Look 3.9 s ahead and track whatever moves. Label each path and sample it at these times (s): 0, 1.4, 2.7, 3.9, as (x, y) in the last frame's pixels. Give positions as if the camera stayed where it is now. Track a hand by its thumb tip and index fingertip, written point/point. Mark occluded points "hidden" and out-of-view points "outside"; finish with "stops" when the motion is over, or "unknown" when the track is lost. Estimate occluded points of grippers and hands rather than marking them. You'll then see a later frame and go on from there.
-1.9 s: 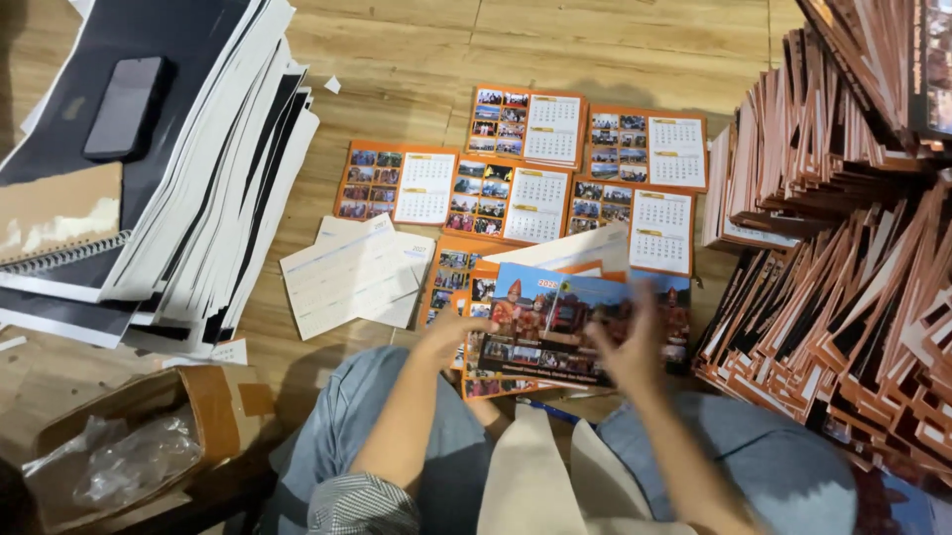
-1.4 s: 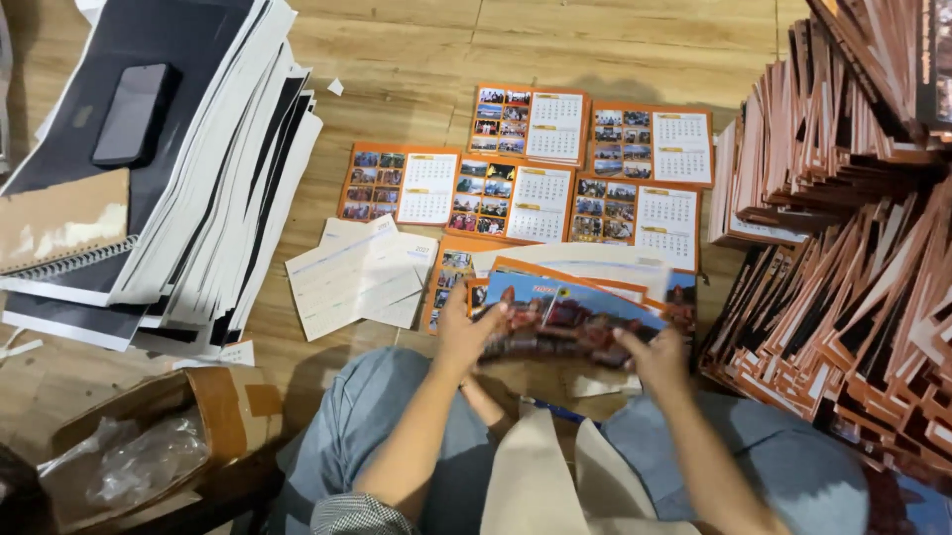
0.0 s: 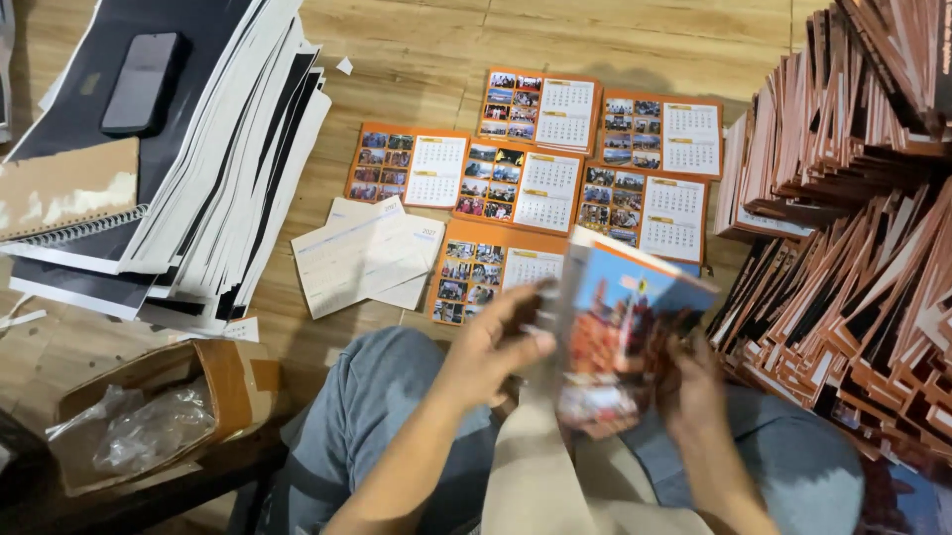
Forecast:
collated set of calendar pages: (622, 336) (626, 417) (630, 421) (588, 336)
left hand: (555, 339)/(548, 281) (630, 424)/(617, 358) (629, 427)/(618, 365) (545, 374)/(530, 305)
right hand: (672, 332)/(669, 314) (616, 362)/(601, 346) (614, 369)/(601, 351) (631, 351)/(639, 348)

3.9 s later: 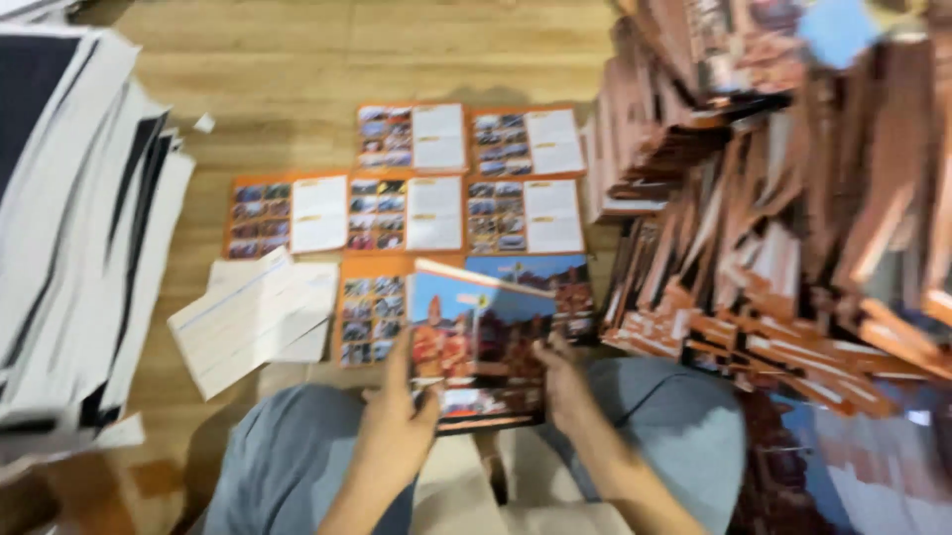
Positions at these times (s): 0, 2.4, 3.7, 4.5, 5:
collated set of calendar pages: (482, 342) (495, 363) hidden hidden hidden
blue calendar cover sheet: (553, 290) (553, 290) (553, 290) (553, 290) (531, 298)
left hand: (436, 390)/(411, 326) (428, 360)/(424, 358) (367, 327)/(370, 311) (320, 297)/(282, 294) (322, 313)/(230, 322)
right hand: (532, 346)/(539, 341) (758, 505)/(763, 509) outside (511, 358)/(506, 303) (538, 319)/(557, 306)

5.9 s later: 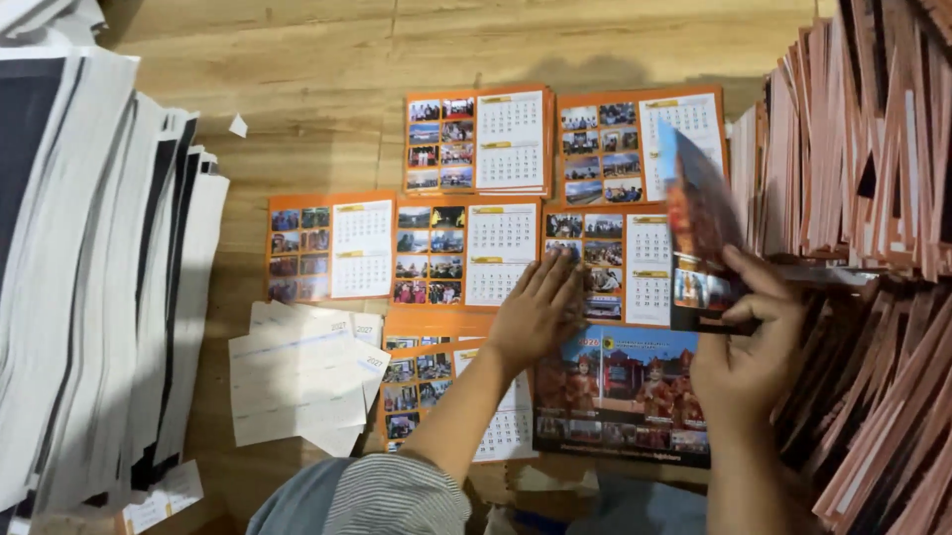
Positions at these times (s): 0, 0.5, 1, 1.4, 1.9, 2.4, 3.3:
blue calendar cover sheet: (702, 230) (635, 265) (632, 271) (634, 266) (734, 228) (683, 227) (536, 298)
orange calendar month page: (637, 146) (637, 146) (637, 146) (637, 146) (632, 144) (599, 230) hidden
left hand: (588, 323)/(582, 266) (574, 316)/(580, 318) (591, 309)/(599, 308) (596, 183)/(597, 182) (552, 214)/(573, 187) (582, 276)/(596, 274) (406, 459)/(449, 409)
right hand: (726, 304)/(735, 320) (619, 310)/(619, 279) (616, 297)/(610, 284) (624, 299)/(628, 287) (743, 281)/(752, 290) (713, 316)/(705, 280) (566, 346)/(582, 355)

